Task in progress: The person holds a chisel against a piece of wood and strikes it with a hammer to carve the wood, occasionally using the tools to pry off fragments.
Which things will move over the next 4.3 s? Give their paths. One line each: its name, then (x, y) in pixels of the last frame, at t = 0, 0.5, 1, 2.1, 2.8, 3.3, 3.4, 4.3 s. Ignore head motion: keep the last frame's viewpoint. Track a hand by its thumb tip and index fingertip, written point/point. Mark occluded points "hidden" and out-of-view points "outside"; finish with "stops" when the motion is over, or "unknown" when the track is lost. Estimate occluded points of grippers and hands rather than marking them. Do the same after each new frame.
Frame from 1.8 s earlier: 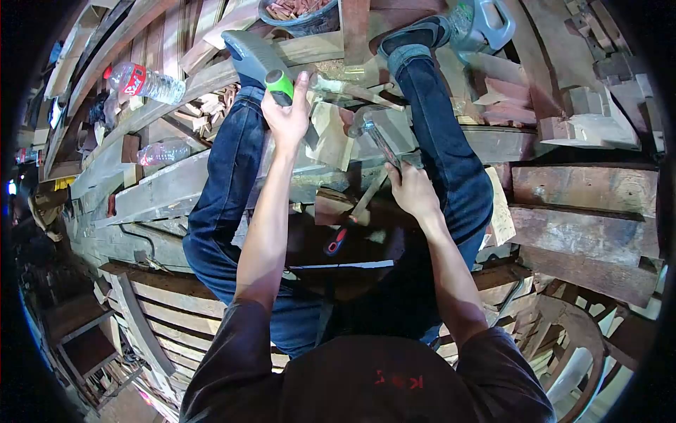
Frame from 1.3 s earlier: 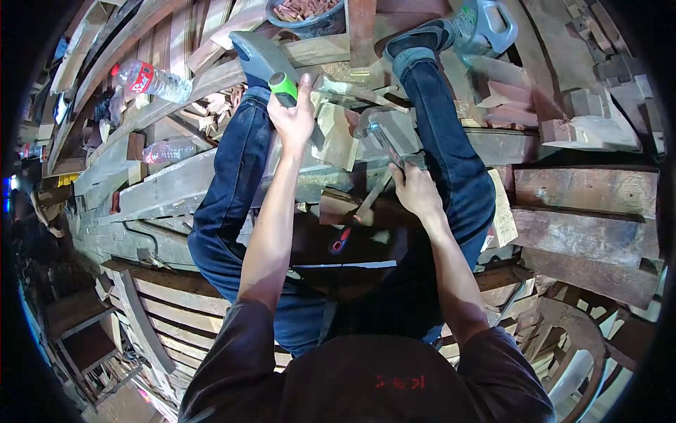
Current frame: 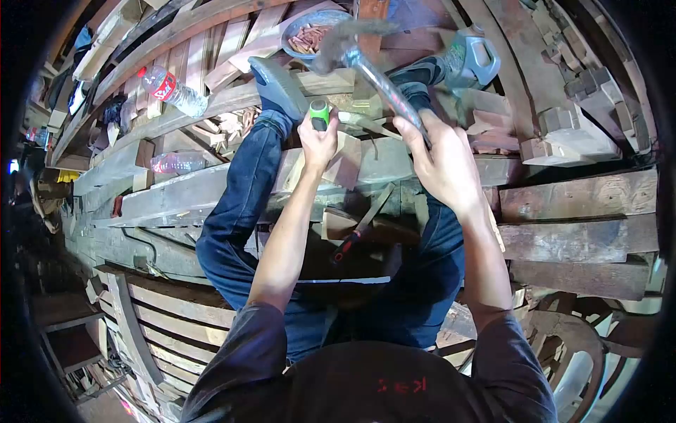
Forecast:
green-handled chisel: (319, 117) (323, 116) (326, 117) (319, 116) (292, 144) (285, 176) (300, 175) (320, 183)
metal claw hammer: (384, 87) (377, 76) (367, 99) (371, 83) (374, 170) (376, 175) (378, 177) (376, 187)
left hand: (336, 112)/(330, 113) (339, 113)/(332, 113) (342, 110)/(334, 112) (335, 115)/(330, 116) (311, 131)/(305, 137) (302, 162)/(296, 164) (319, 175)/(313, 180) (337, 179)/(332, 186)
right hand: (401, 123)/(417, 133) (395, 114)/(411, 125) (391, 128)/(410, 134) (385, 118)/(404, 128) (383, 189)/(394, 195) (383, 196)/(393, 202) (384, 199)/(393, 206) (382, 206)/(392, 215)

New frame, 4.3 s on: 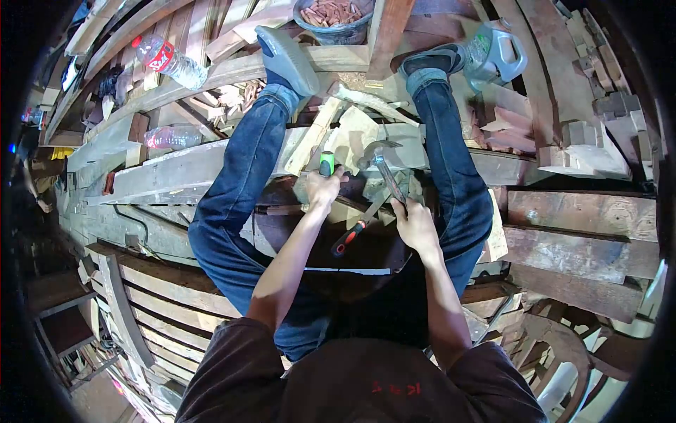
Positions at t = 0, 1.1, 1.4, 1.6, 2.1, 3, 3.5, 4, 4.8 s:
green-handled chisel: (326, 168) (309, 175) (286, 162) (287, 130) (302, 128) (306, 132) (303, 133) (305, 140) (312, 136)
left hand: (345, 165)/(339, 171) (323, 170)/(311, 172) (306, 133)/(298, 144) (297, 104)/(293, 113) (315, 112)/(308, 110) (320, 114)/(311, 115) (315, 112)/(307, 113) (317, 120)/(308, 121) (328, 119)/(317, 121)

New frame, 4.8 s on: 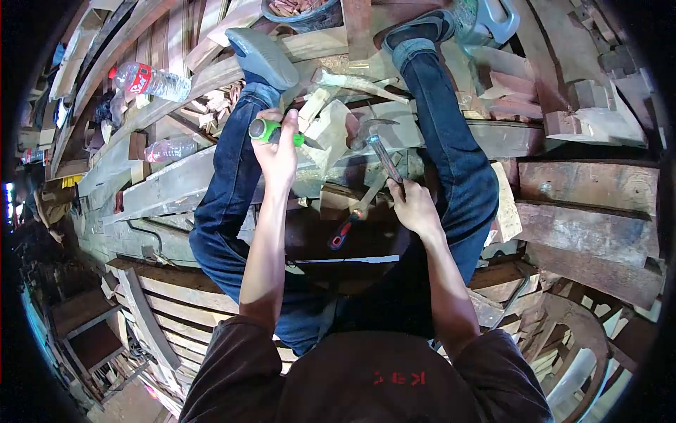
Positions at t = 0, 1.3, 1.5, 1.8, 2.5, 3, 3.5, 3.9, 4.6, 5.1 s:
green-handled chisel: (280, 134) (279, 138) (274, 138) (267, 134) (277, 133) (283, 131) (283, 134) (276, 130) (285, 121) (290, 116)
metal claw hammer: (384, 159) (386, 159) (389, 157) (388, 158) (389, 159) (389, 158) (389, 159) (388, 151) (294, 130) (275, 83)
left hand: (293, 113)/(283, 118) (291, 116)/(288, 130) (280, 115)/(278, 128) (272, 111)/(270, 122) (286, 111)/(282, 121) (296, 111)/(293, 125) (293, 115)/(293, 129) (294, 113)/(293, 124) (302, 113)/(300, 121) (309, 111)/(305, 108)
right hand: (391, 181)/(401, 192) (392, 180)/(400, 191) (395, 179)/(402, 189) (394, 179)/(402, 190) (395, 179)/(403, 191) (394, 179)/(402, 189) (394, 179)/(402, 191) (395, 174)/(404, 185) (330, 180)/(367, 170) (308, 166)/(355, 148)

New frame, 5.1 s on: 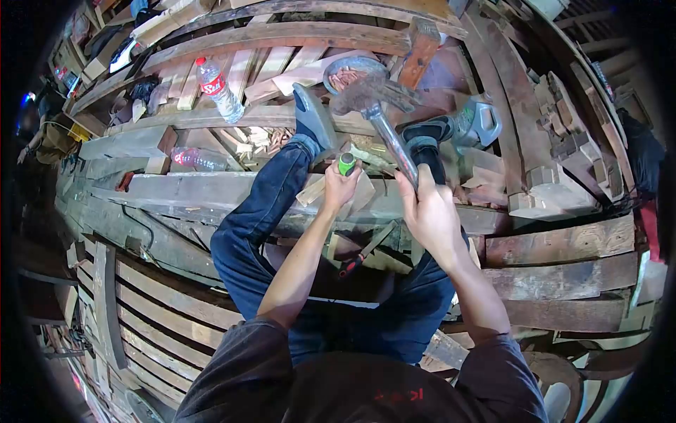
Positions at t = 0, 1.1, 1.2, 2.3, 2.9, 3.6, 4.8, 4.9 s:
green-handled chisel: (345, 166) (348, 167) (348, 169) (296, 188) (329, 207) stops
metal claw hammer: (392, 140) (393, 142) (383, 170) (379, 210) (382, 209) (387, 208) (399, 207) (399, 207)
left hand: (360, 167)/(356, 164) (361, 167)/(356, 169) (361, 170)/(356, 171) (298, 174)/(292, 181) (339, 211)/(325, 213) (341, 216)/(322, 204) (343, 216)/(332, 212) (342, 212)/(331, 210)
right hand: (400, 180)/(414, 181) (401, 182)/(418, 186) (401, 194)/(415, 195) (384, 230)/(393, 235) (386, 227)/(393, 234) (392, 225)/(395, 233) (401, 222)/(403, 231) (401, 222)/(403, 232)

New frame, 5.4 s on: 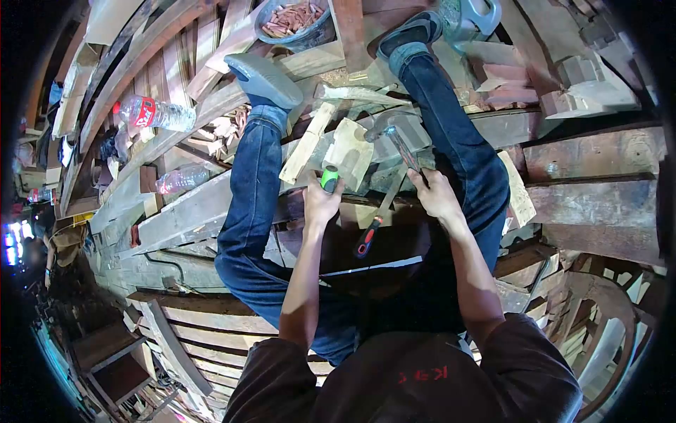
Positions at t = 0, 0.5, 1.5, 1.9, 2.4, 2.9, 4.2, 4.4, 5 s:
green-handled chisel: (330, 181) (318, 174) (302, 159) (306, 155) (307, 158) (305, 163) (300, 156) (298, 156) (305, 155)
metal claw hammer: (402, 148) (403, 151) (400, 152) (401, 153) (400, 153) (401, 153) (378, 190) (375, 188) (393, 175)
left hand: (343, 182)/(320, 172) (333, 173)/(307, 167) (312, 133)/(306, 146) (314, 129)/(308, 143) (312, 132)/(310, 149) (312, 136)/(310, 151) (302, 128)/(305, 148) (301, 128)/(302, 150) (311, 129)/(313, 145)
right hand: (411, 171)/(415, 177) (411, 173)/(420, 184) (409, 175)/(415, 185) (410, 175)/(415, 184) (409, 175)/(417, 187) (410, 176)/(416, 184) (394, 215)/(409, 215) (387, 211)/(400, 213) (403, 201)/(413, 207)

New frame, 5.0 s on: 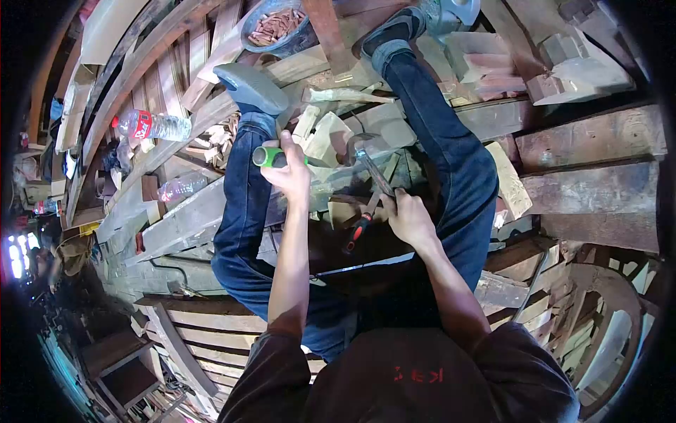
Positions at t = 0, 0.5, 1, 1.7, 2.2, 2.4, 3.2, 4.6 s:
green-handled chisel: (283, 158) (283, 160) (281, 163) (283, 163) (282, 161) (283, 160) (281, 162) (294, 149)
metal claw hammer: (374, 171) (380, 169) (379, 170) (379, 170) (379, 171) (379, 171) (380, 172) (292, 170)
left hand: (286, 133)/(290, 147) (286, 134)/(289, 148) (285, 137)/(285, 147) (287, 135)/(285, 147) (285, 135)/(285, 149) (286, 133)/(286, 148) (283, 136)/(282, 151) (304, 135)/(295, 134)
right hand: (385, 196)/(396, 202) (389, 194)/(401, 201) (389, 194)/(400, 200) (390, 194)/(400, 202) (390, 195)/(400, 200) (389, 196)/(400, 201) (389, 196)/(399, 201) (336, 210)/(370, 187)

